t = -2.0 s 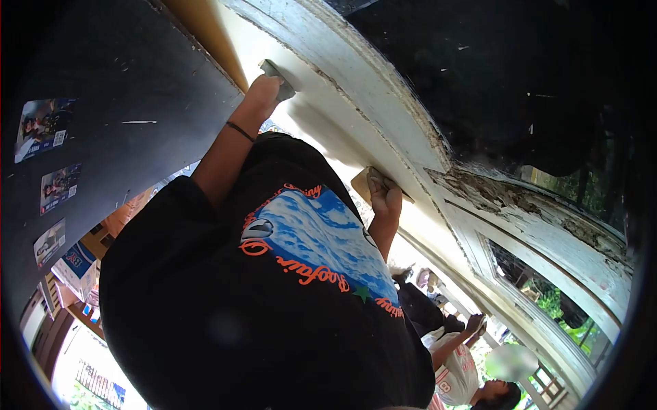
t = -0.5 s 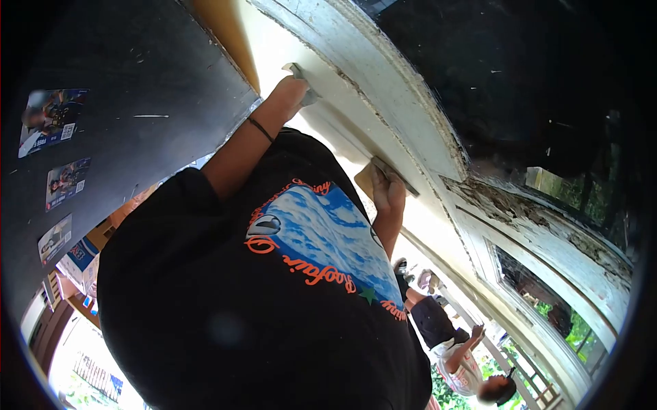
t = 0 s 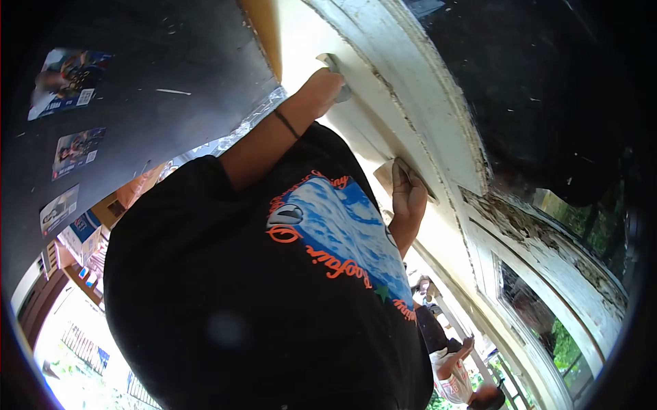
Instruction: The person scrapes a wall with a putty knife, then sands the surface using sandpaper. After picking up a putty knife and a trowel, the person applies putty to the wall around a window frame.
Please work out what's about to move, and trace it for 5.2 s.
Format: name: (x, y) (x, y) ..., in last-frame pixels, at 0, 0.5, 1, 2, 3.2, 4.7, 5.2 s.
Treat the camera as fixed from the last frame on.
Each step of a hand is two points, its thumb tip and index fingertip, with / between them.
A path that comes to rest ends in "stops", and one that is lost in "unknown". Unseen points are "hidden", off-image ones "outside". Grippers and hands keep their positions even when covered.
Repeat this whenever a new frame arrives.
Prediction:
small grey putty knife: (335, 76) (335, 76) (334, 79) (339, 85) (351, 88) stops
left hand: (345, 79)/(350, 75) (344, 79)/(351, 76) (344, 80)/(351, 76) (344, 84)/(354, 70) (347, 111)/(342, 102) (362, 99)/(364, 99) (366, 104)/(365, 101)

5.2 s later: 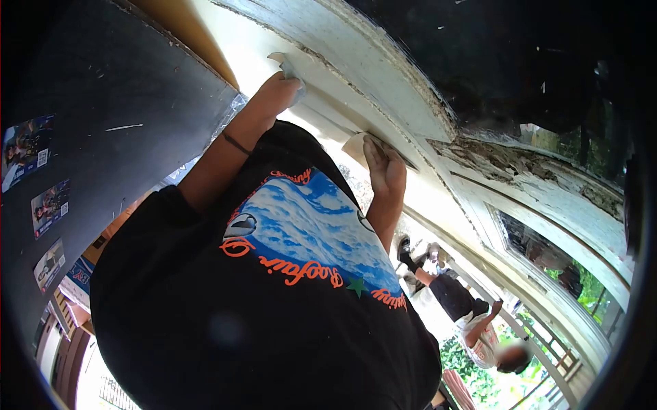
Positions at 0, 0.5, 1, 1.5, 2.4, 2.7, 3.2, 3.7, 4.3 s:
small grey putty knife: (288, 75) (283, 70) (264, 55) (271, 45) (270, 49) (270, 49) (270, 49) (266, 52) (247, 43)
left hand: (305, 83)/(306, 80) (295, 78)/(300, 73) (277, 72)/(271, 57) (285, 66)/(274, 48) (278, 68)/(282, 66) (280, 68)/(282, 65) (281, 70)/(273, 57) (273, 68)/(275, 64) (252, 56)/(243, 44)

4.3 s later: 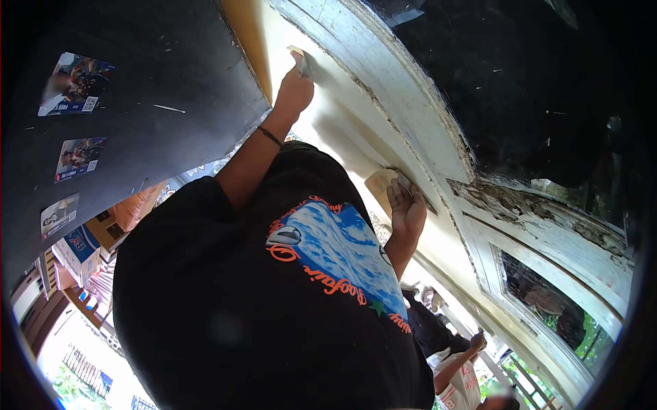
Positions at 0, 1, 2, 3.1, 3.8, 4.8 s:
small grey putty knife: (302, 63) (324, 93) (333, 103) (333, 105) (333, 106) (328, 98)
left hand: (305, 76)/(297, 62) (328, 107)/(335, 105) (351, 113)/(347, 111) (342, 109)/(345, 109) (343, 113)/(347, 114) (341, 104)/(321, 85)
right hand: (415, 188)/(408, 179) (404, 183)/(399, 175) (402, 178)/(397, 170) (404, 180)/(398, 171) stops

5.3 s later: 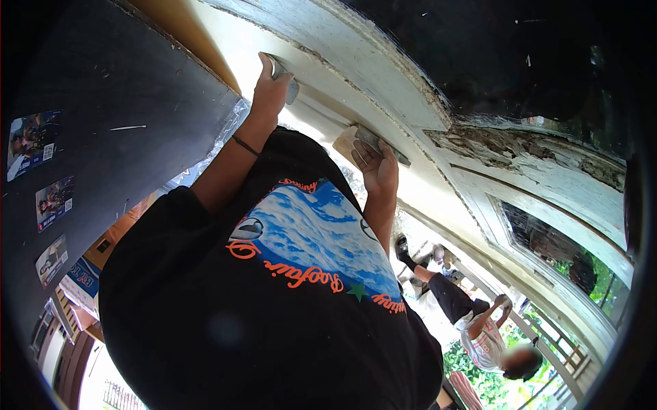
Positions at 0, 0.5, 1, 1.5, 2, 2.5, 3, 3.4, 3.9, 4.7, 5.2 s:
small grey putty knife: (281, 75) (279, 74) (268, 66) (275, 67) (273, 67) (274, 75) (275, 78) (244, 57) (276, 69) (266, 58) (259, 54)
putty-smeared trowel: (365, 147) (366, 150) (369, 146) (358, 146) (362, 146) (363, 140) (358, 145) (363, 138) (352, 142) (355, 143) (362, 143)
left hand: (290, 73)/(263, 58) (281, 74)/(279, 64) (269, 66)/(244, 45) (278, 74)/(258, 49) (276, 79)/(262, 55) (277, 80)/(266, 60) (278, 79)/(275, 68) (253, 59)/(242, 45) (277, 78)/(270, 66) (275, 76)/(251, 49) (272, 71)/(247, 48)
right hand: (384, 143)/(374, 136) (384, 143)/(379, 133) (383, 141)/(378, 132) (383, 142)/(375, 135) (387, 141)/(380, 133) (377, 139)/(372, 133) (378, 137)/(373, 130) (386, 139)/(381, 132) (371, 133)/(365, 126) (377, 138)/(371, 133) (380, 141)/(375, 136)

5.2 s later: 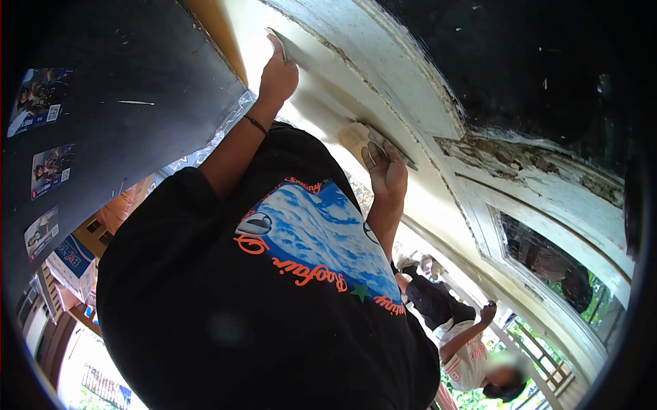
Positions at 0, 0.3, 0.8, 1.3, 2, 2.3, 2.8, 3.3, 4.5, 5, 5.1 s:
small grey putty knife: (279, 45) (271, 44) (263, 37) (241, 18) (274, 39) (211, 3) (224, 12) (292, 55) (329, 87) (239, 19) (232, 16)
putty-smeared trowel: (371, 145) (369, 143) (365, 143) (366, 145) (365, 142) (366, 142) (367, 144) (395, 170) (392, 170) (344, 117) (342, 113)
left hand: (291, 64)/(268, 37) (290, 63)/(264, 36) (278, 49)/(262, 33) (259, 32)/(243, 19) (275, 47)/(261, 30) (224, 10)/outside (232, 19)/(222, 5) (301, 66)/(292, 51) (326, 79)/(342, 85) (235, 11)/(246, 20) (226, 8)/(233, 17)
right hand: (388, 144)/(384, 139) (390, 144)/(384, 139) (384, 142)/(380, 136) (388, 139)/(382, 130) (389, 138)/(384, 129) (390, 138)/(384, 129) (391, 143)/(383, 135) (414, 174)/(406, 167) (410, 165)/(396, 163) (358, 111)/(343, 105) (355, 106)/(339, 100)

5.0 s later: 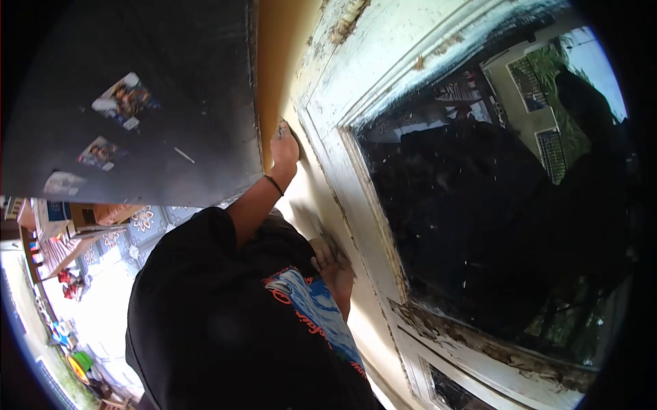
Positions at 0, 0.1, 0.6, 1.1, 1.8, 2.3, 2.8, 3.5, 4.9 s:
small grey putty knife: (283, 129) (280, 122) (282, 132) (328, 229) (329, 233) (320, 191) (303, 156) (324, 206) (310, 197)
putty-smeared trowel: (327, 254) (327, 251) (331, 264) (351, 309) (356, 308) (362, 305) (344, 267) (368, 317) (339, 278)
left hand: (284, 122)/(289, 131) (279, 113)/(281, 121) (286, 128)/(284, 126) (329, 239)/(325, 221) (335, 242)/(340, 236) (321, 204)/(323, 193) (308, 171)/(305, 156) (330, 223)/(324, 199) (313, 210)/(314, 190)
right hand: (341, 254)/(331, 244) (339, 250)/(330, 239) (342, 258)/(332, 247) (366, 315)/(362, 306) (364, 307)/(359, 297) (365, 303)/(360, 293) (338, 265)/(345, 255) (366, 319)/(366, 314) (337, 278)/(336, 266)

